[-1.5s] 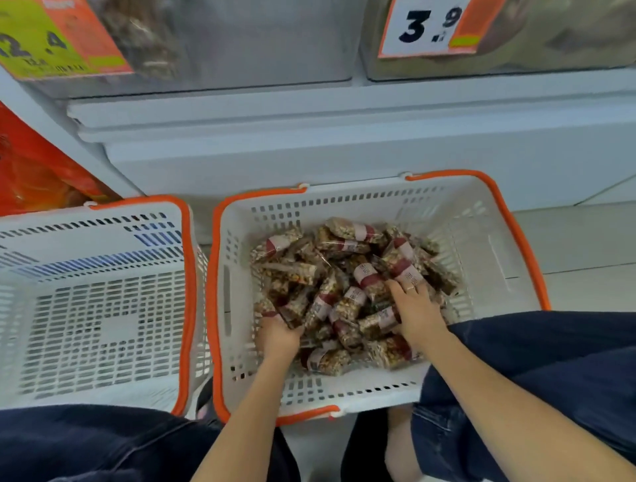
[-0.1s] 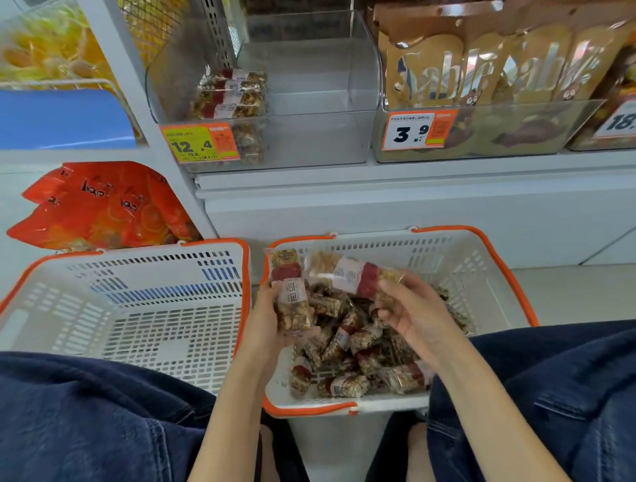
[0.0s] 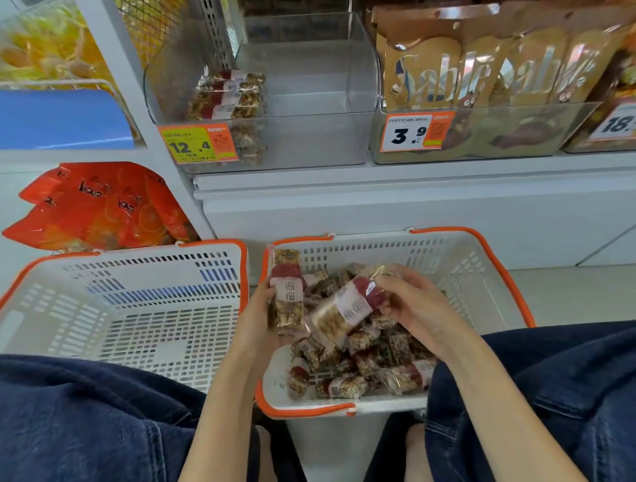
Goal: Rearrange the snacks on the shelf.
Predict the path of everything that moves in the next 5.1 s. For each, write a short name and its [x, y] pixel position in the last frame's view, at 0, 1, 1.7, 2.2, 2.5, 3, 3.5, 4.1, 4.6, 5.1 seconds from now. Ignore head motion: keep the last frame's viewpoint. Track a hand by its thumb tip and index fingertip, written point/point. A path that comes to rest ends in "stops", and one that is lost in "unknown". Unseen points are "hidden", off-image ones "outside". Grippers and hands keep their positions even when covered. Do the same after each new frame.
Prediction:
nut bar with maroon label: [286, 290] [330, 274] [261, 176] [298, 81] [300, 99] stops
nut bar with maroon label: [348, 303] [354, 275] [290, 178] [296, 61] [298, 82] stops
left hand: [275, 285]/[291, 274] [368, 322]/[323, 253] [277, 150]/[246, 146] [257, 150]/[251, 145] [262, 156]/[259, 147] [264, 157]/[260, 143] [264, 161]/[261, 147] [282, 192]/[280, 175] [332, 369]/[322, 350] [351, 356]/[334, 343]
right hand: [371, 281]/[365, 275] [327, 294]/[335, 266] [288, 215]/[296, 184] [313, 88]/[317, 71] [312, 101]/[312, 89] [301, 93]/[297, 73] [311, 97]/[308, 72] [333, 173]/[330, 169] [394, 356]/[380, 319] [378, 356]/[386, 342]

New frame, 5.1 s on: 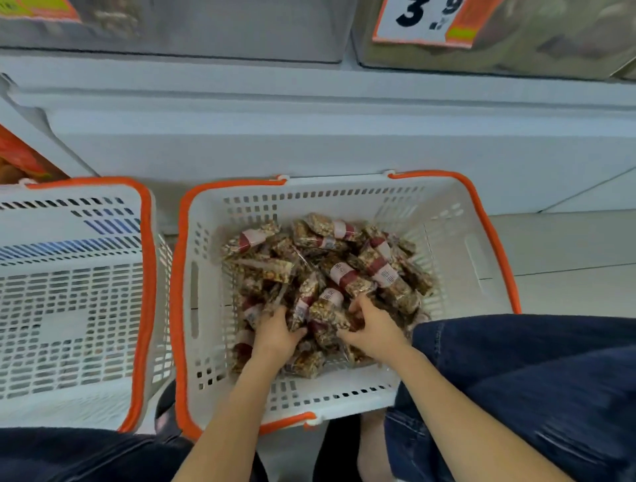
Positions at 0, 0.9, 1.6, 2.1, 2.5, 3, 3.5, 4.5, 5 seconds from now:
nut bar with maroon label: [275, 303] [280, 274] [232, 291] outside outside outside outside stops
nut bar with maroon label: [333, 310] [319, 266] [274, 271] outside outside outside outside outside outside
nut bar with maroon label: hidden hidden hidden hidden hidden hidden hidden [330, 302] [314, 303]
left hand: [305, 325]/[286, 308] [302, 320]/[303, 263] [291, 281]/[242, 254] outside/[128, 14] [120, 29]/[108, 7] [142, 46]/[141, 16] [150, 49]/[148, 17] [288, 293]/[274, 277] [269, 251]/[248, 280]
right hand: [337, 330]/[347, 311] [288, 288]/[304, 255] [254, 330]/[266, 269] outside outside outside outside [332, 300]/[346, 268] [320, 323]/[321, 280]

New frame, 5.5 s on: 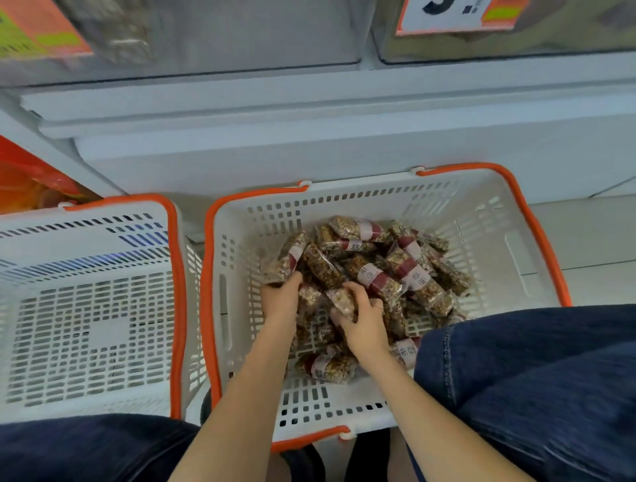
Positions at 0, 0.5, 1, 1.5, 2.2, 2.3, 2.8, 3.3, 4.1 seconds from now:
nut bar with maroon label: [288, 258] [297, 344] [259, 371] [295, 419] [230, 327] [137, 175] outside outside outside
nut bar with maroon label: [342, 303] [321, 314] [287, 370] [350, 398] [275, 267] [215, 120] outside outside outside
left hand: [306, 272]/[287, 278] [285, 307]/[316, 297] [254, 296]/[316, 305] [369, 463]/[363, 351] [253, 352]/[275, 265] [110, 135]/[180, 94] [112, 74]/[119, 62] [103, 98]/[127, 82] [122, 96]/[137, 75]
right hand: [336, 304]/[344, 281] [342, 356]/[314, 321] [325, 348]/[265, 331] [349, 353]/[293, 321] [310, 268]/[261, 209] [278, 151]/[233, 86] outside outside outside

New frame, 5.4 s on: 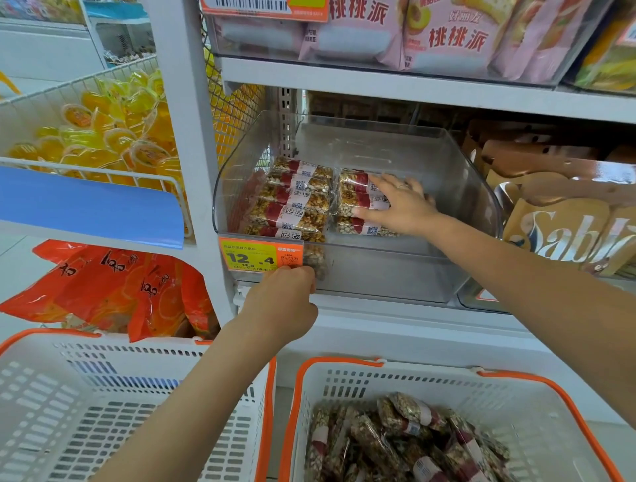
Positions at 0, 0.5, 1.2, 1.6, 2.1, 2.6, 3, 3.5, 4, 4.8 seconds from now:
nut bar with maroon label: [364, 201] [371, 206] [374, 210] [373, 211] [366, 210] [366, 209] [371, 208] stops
left hand: [305, 299]/[312, 284] [307, 292]/[314, 282] [306, 292]/[313, 280] [307, 291]/[312, 280] [306, 296]/[311, 282] [305, 297]/[308, 284] [345, 387]/[346, 381] outside outside outside
right hand: [355, 206]/[370, 176] [392, 185]/[390, 179] [395, 184]/[398, 183] [399, 171]/[401, 171] [368, 221]/[355, 195] [368, 220]/[364, 182] [404, 400]/[400, 376] outside outside outside

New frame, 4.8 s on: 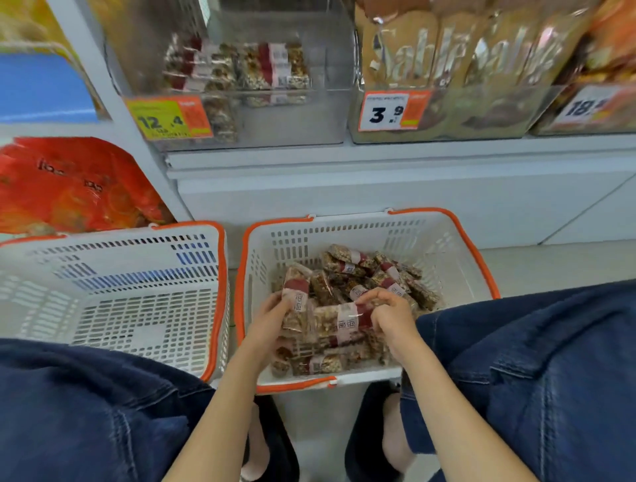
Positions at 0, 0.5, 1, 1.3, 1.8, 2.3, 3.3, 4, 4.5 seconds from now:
nut bar with maroon label: [295, 298] [328, 282] [332, 265] [324, 270] [281, 264] [268, 62] [280, 116] [275, 112] [275, 112]
nut bar with maroon label: [343, 318] [349, 293] [353, 272] [348, 274] [309, 262] [267, 21] [268, 87] stops
nut bar with maroon label: hidden hidden hidden hidden hidden hidden [337, 260] [337, 260] [360, 292]
left hand: [294, 298]/[296, 295] [352, 323]/[327, 282] [338, 299]/[332, 257] [337, 301]/[328, 265] [311, 253]/[280, 241] [223, 117]/[213, 104] [250, 143]/[246, 131] [252, 146]/[249, 139] [306, 330]/[298, 330]
right hand: [379, 328]/[356, 307] [360, 285]/[363, 253] [322, 288]/[339, 258] [317, 294]/[336, 261] [299, 289]/[308, 260] [293, 65]/[300, 24] [286, 106]/[267, 80] [290, 62]/[291, 45] [355, 320]/[363, 289]

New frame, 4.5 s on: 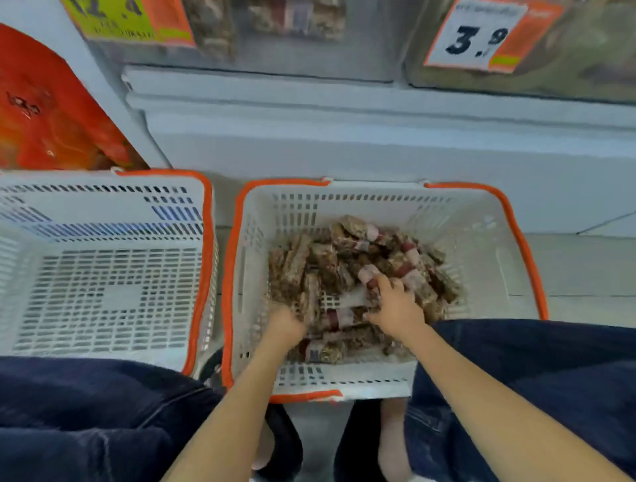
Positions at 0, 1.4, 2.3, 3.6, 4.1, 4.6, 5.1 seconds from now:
nut bar with maroon label: [286, 308] [296, 250] [306, 250] outside [300, 14] [307, 48] [308, 59]
nut bar with maroon label: [374, 280] [328, 291] [350, 275] outside outside outside outside
left hand: [307, 320]/[296, 316] [273, 267]/[297, 257] [355, 290]/[307, 218] [287, 85]/[219, 13] [231, 70]/[206, 33] [250, 73]/[220, 26] [238, 78]/[210, 32]
right hand: [364, 312]/[377, 275] [338, 296]/[331, 260] [333, 266]/[338, 239] outside [308, 29]/outside [293, 7]/outside [330, 2]/outside

